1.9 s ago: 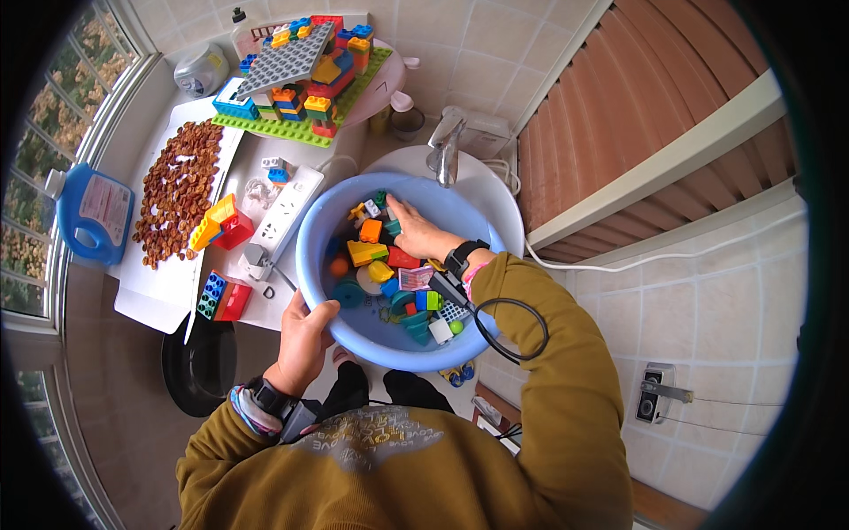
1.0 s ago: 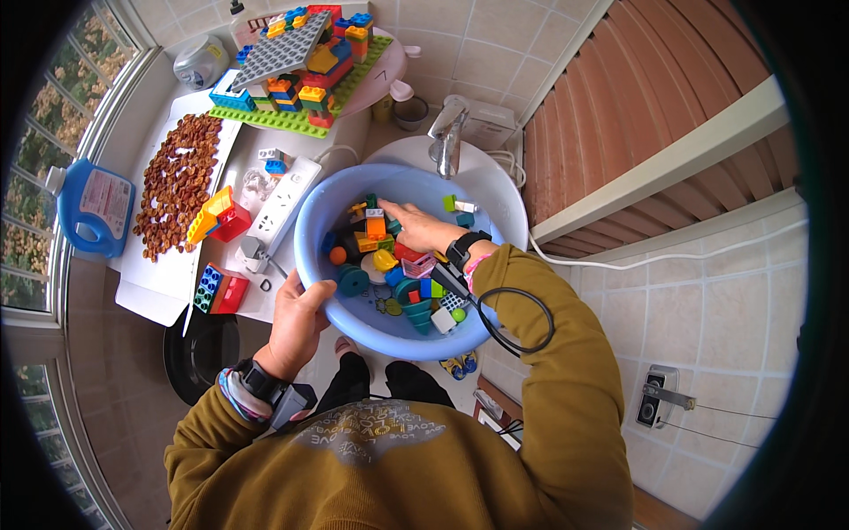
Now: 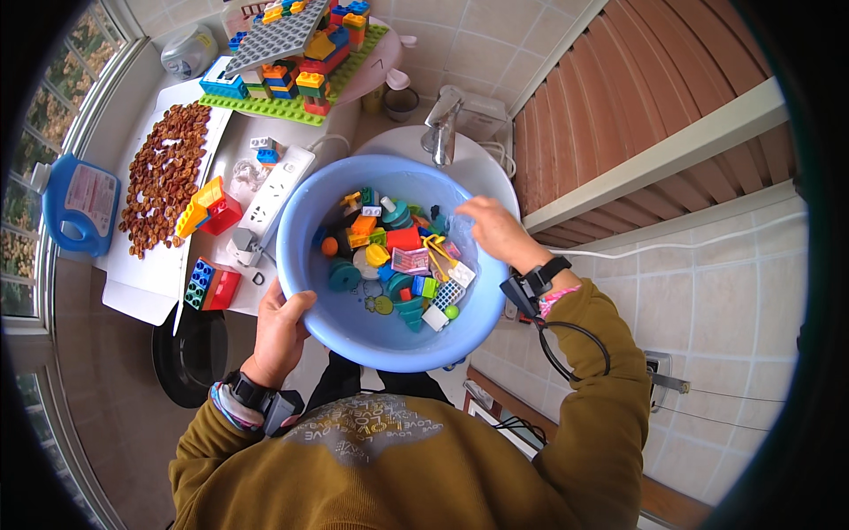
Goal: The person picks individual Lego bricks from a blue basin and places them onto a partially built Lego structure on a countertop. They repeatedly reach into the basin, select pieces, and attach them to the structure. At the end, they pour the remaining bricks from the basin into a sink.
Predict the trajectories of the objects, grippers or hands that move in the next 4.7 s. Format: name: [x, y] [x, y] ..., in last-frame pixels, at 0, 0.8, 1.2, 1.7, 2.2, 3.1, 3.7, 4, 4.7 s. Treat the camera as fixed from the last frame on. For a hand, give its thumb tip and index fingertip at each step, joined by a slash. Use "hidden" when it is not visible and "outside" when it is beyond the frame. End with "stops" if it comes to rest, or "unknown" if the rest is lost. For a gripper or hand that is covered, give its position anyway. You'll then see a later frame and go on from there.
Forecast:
blue plastic basin: [391, 264] [390, 278] [391, 280] [390, 287] [390, 285] [388, 283] [390, 273] [389, 267] [391, 259]
pile of colorful toy bricks: [394, 258] [393, 272] [395, 268] [400, 269] [403, 260] [400, 259] [406, 255] [409, 251] [410, 249]
left hand: [309, 295]/[310, 271] [302, 316]/[303, 291] [303, 318]/[307, 292] [288, 320]/[294, 299] [291, 312]/[298, 293] [289, 289]/[298, 277] [298, 247]/[304, 247] [303, 228]/[307, 235] [324, 192]/[322, 212]
right hand: [470, 229]/[459, 212] [486, 234]/[489, 224] [496, 244]/[499, 232] [479, 251]/[482, 234] [477, 250]/[479, 234] [477, 254]/[480, 239] [474, 258]/[473, 248] [472, 258]/[468, 250] [461, 263]/[451, 261]

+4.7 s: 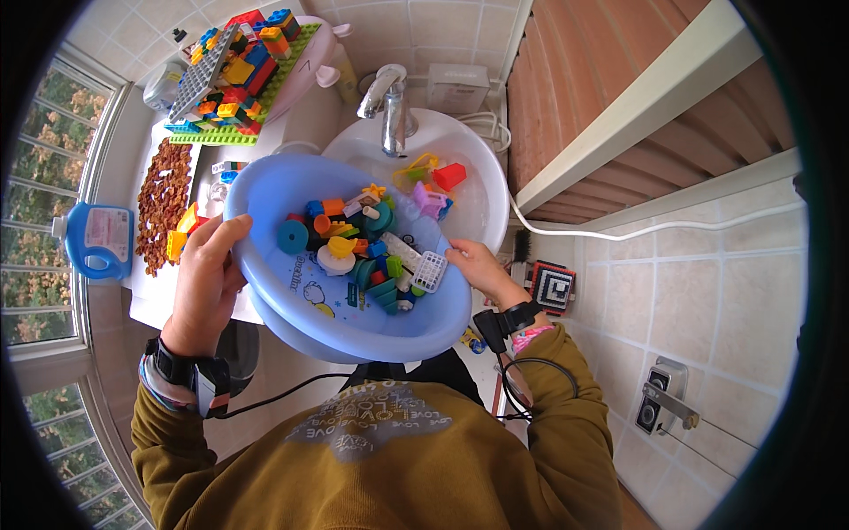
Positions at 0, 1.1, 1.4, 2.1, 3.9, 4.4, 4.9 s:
blue plastic basin: [345, 260] [335, 250] [330, 249] [324, 248] [302, 249] [320, 239] [320, 240]
pile of colorful toy bricks: [365, 248] [347, 239] [343, 235] stops
left hand: [238, 217]/[243, 234] [243, 187]/[253, 169] [240, 194]/[241, 171] [240, 211]/[238, 173] [260, 259]/[241, 190] [270, 271]/[249, 193] [274, 278]/[253, 198]
right hand: [446, 252]/[440, 249] [414, 266]/[422, 264] [409, 268]/[423, 259] [404, 267]/[418, 249] [367, 277]/[378, 263] [361, 276]/[374, 265] [360, 277]/[370, 260]

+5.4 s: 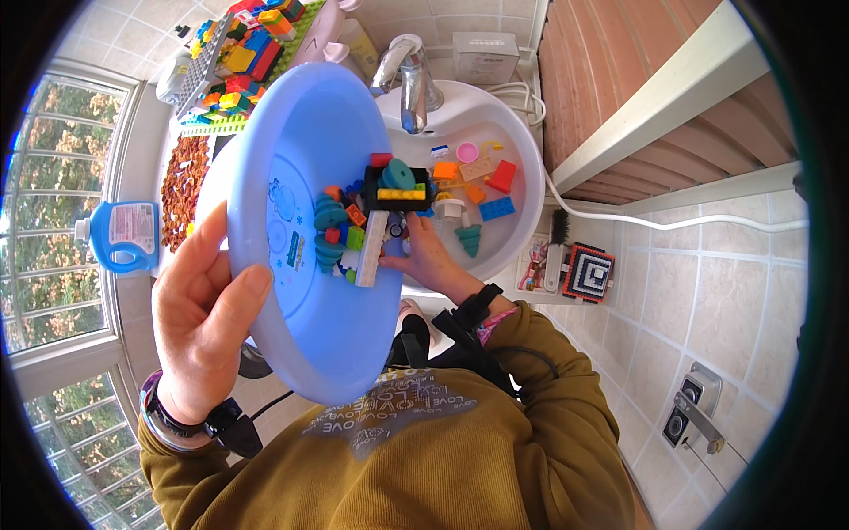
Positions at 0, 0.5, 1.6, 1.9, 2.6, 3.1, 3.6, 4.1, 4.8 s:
blue plastic basin: [309, 235] [304, 233] [280, 241] [286, 242] [286, 262] [279, 300] [236, 331] [250, 316] [287, 312]
pile of colorful toy bricks: [362, 219] [344, 221] [358, 194] [359, 199] [349, 218] [372, 219] [385, 192] [365, 197] [380, 244]
left hand: [248, 274]/[231, 195] [261, 290]/[241, 209] [320, 376]/[297, 300] [323, 373]/[301, 302] [284, 373]/[249, 299] [259, 372]/[230, 317] [284, 398]/[258, 343] [265, 390]/[240, 327] [244, 348]/[237, 308]
right hand: [380, 259]/[400, 210] [350, 257]/[366, 206] [325, 249]/[349, 197] [336, 245]/[353, 203] [353, 255]/[374, 205] [383, 251]/[398, 200] [365, 240]/[381, 195] [367, 232]/[392, 178] [400, 276]/[369, 230]

